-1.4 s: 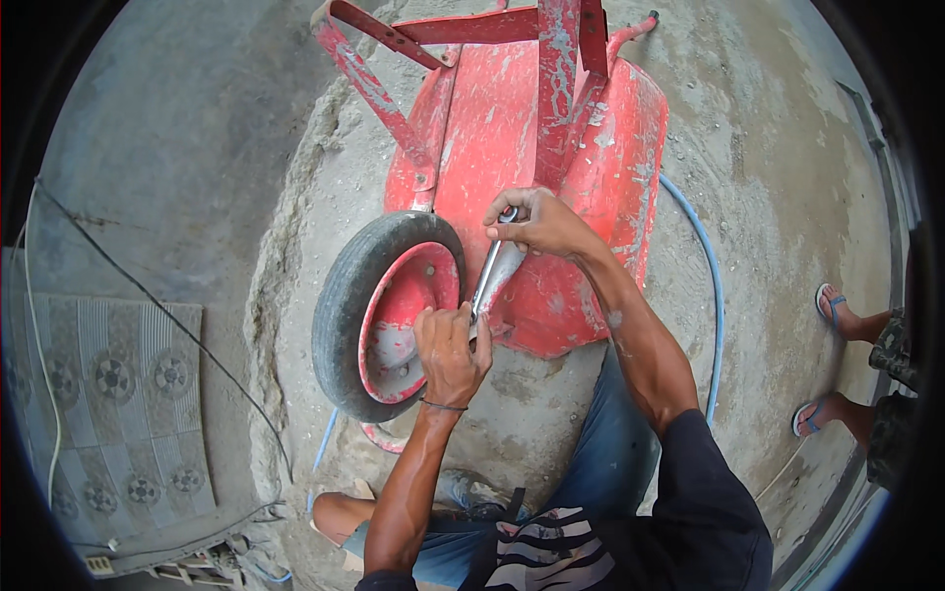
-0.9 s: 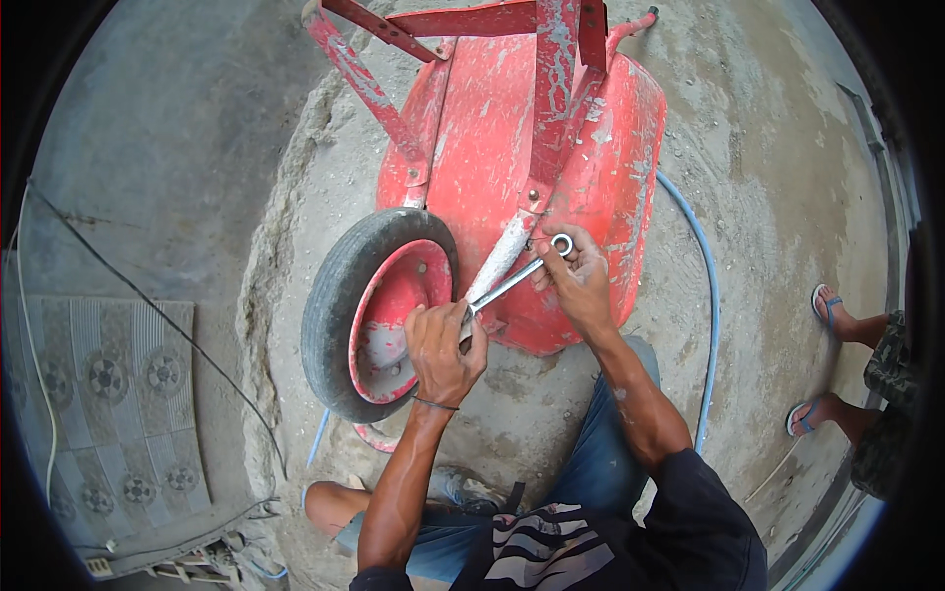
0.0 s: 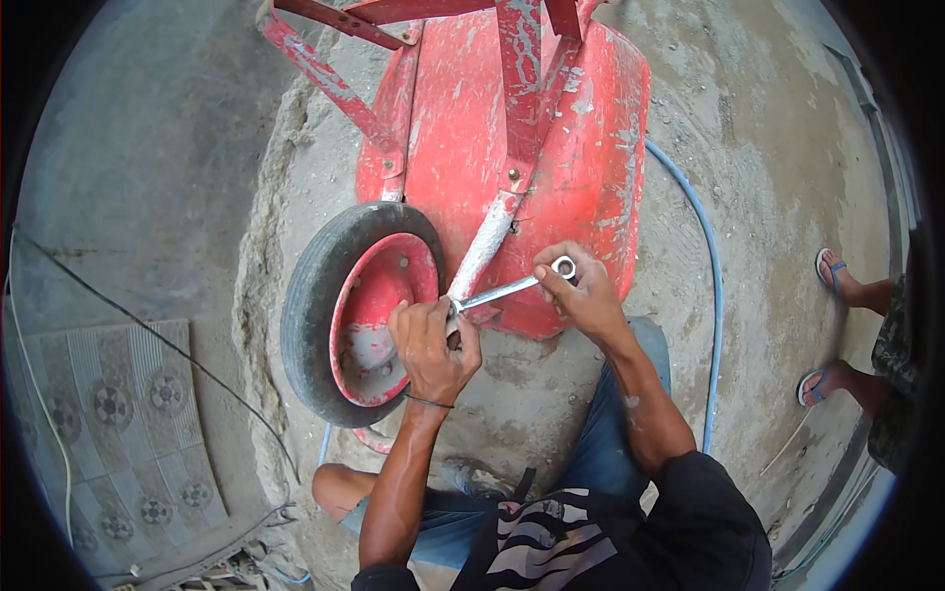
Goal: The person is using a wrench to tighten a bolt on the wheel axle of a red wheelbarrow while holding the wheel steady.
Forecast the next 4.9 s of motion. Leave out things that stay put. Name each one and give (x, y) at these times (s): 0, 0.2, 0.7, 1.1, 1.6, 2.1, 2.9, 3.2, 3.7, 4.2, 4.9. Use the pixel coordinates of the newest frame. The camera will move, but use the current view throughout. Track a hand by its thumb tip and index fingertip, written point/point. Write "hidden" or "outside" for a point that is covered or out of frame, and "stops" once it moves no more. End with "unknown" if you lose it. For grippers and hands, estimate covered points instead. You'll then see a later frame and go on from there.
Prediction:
silver combination wrench: (509, 288) (502, 280) (466, 220) (511, 283) (517, 287) (511, 320) (501, 307) (497, 266) (479, 248) (510, 283) (661, 198)
left hand: (459, 319)/(450, 301) (455, 319)/(446, 302) (458, 311)/(436, 286) (461, 318)/(449, 291) (478, 335)/(470, 314) (486, 333)/(499, 314) (465, 304)/(468, 294) (470, 306)/(467, 295) (469, 309)/(473, 296) (468, 314)/(473, 301) (481, 328)/(483, 304)
right hand: (537, 268)/(540, 267) (519, 247)/(520, 242) (463, 174)/(466, 163) (549, 252)/(556, 244) (560, 261)/(565, 258) (526, 331)/(527, 327) (518, 313)/(527, 310) (506, 250)/(515, 237) (448, 210)/(496, 206) (526, 271)/(572, 282) (687, 225)/(685, 272)

